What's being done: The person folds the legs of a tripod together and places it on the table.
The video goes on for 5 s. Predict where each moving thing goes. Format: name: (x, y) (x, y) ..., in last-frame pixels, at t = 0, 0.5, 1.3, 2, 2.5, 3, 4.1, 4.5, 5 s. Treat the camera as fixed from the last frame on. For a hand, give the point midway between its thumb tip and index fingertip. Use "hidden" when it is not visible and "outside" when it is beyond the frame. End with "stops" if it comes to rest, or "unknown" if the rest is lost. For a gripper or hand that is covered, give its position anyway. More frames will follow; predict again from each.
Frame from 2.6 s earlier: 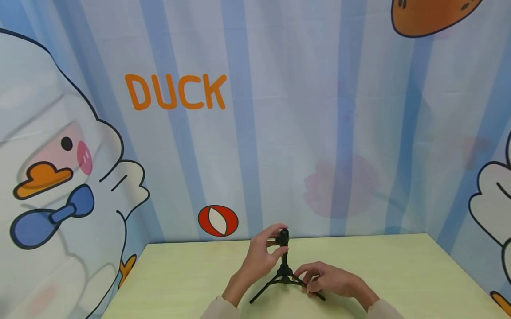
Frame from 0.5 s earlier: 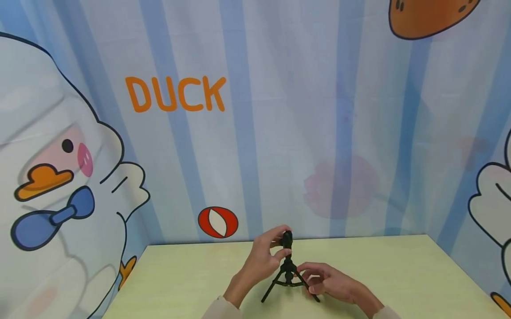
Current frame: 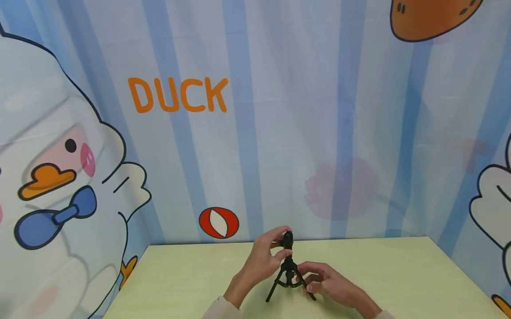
right hand: (296, 269) (293, 269) (292, 266) (292, 266) (292, 265) (289, 264) (296, 259) (293, 265) (290, 270)

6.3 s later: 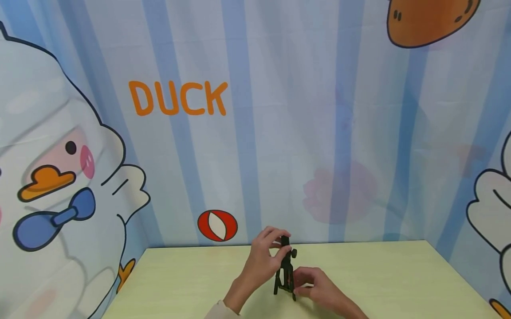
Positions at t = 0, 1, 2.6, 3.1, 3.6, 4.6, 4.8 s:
small black tripod: (286, 265) (284, 266) hidden hidden (303, 296) (294, 280) (294, 280)
left hand: (288, 236) (284, 235) (290, 242) (307, 258) (304, 264) (290, 250) (290, 248)

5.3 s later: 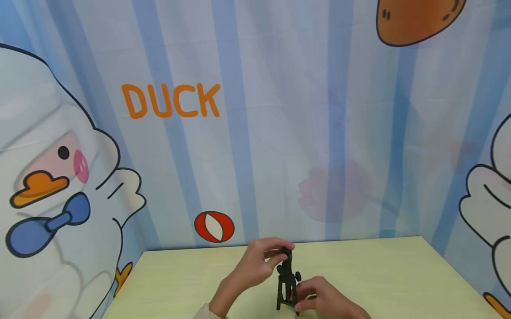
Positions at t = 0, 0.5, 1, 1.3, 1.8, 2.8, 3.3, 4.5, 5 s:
small black tripod: (287, 278) (285, 273) (284, 273) (284, 274) (284, 274) (280, 274) (278, 272) (281, 271) (282, 270)
left hand: (288, 246) (287, 243) (283, 241) (282, 242) (282, 243) (281, 241) (277, 240) (280, 241) (284, 239)
right hand: (291, 292) (289, 286) (287, 272) (287, 278) (287, 279) (284, 283) (285, 279) (287, 283) (280, 279)

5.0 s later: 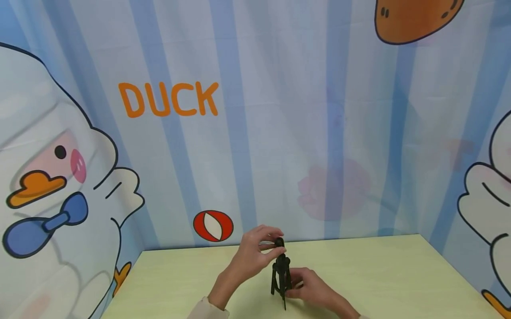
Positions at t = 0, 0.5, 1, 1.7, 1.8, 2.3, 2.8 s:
left hand: (283, 238) (280, 239) (268, 240) (257, 258) (257, 261) (258, 268) (258, 269)
right hand: (279, 278) (278, 281) (288, 274) (301, 266) stops

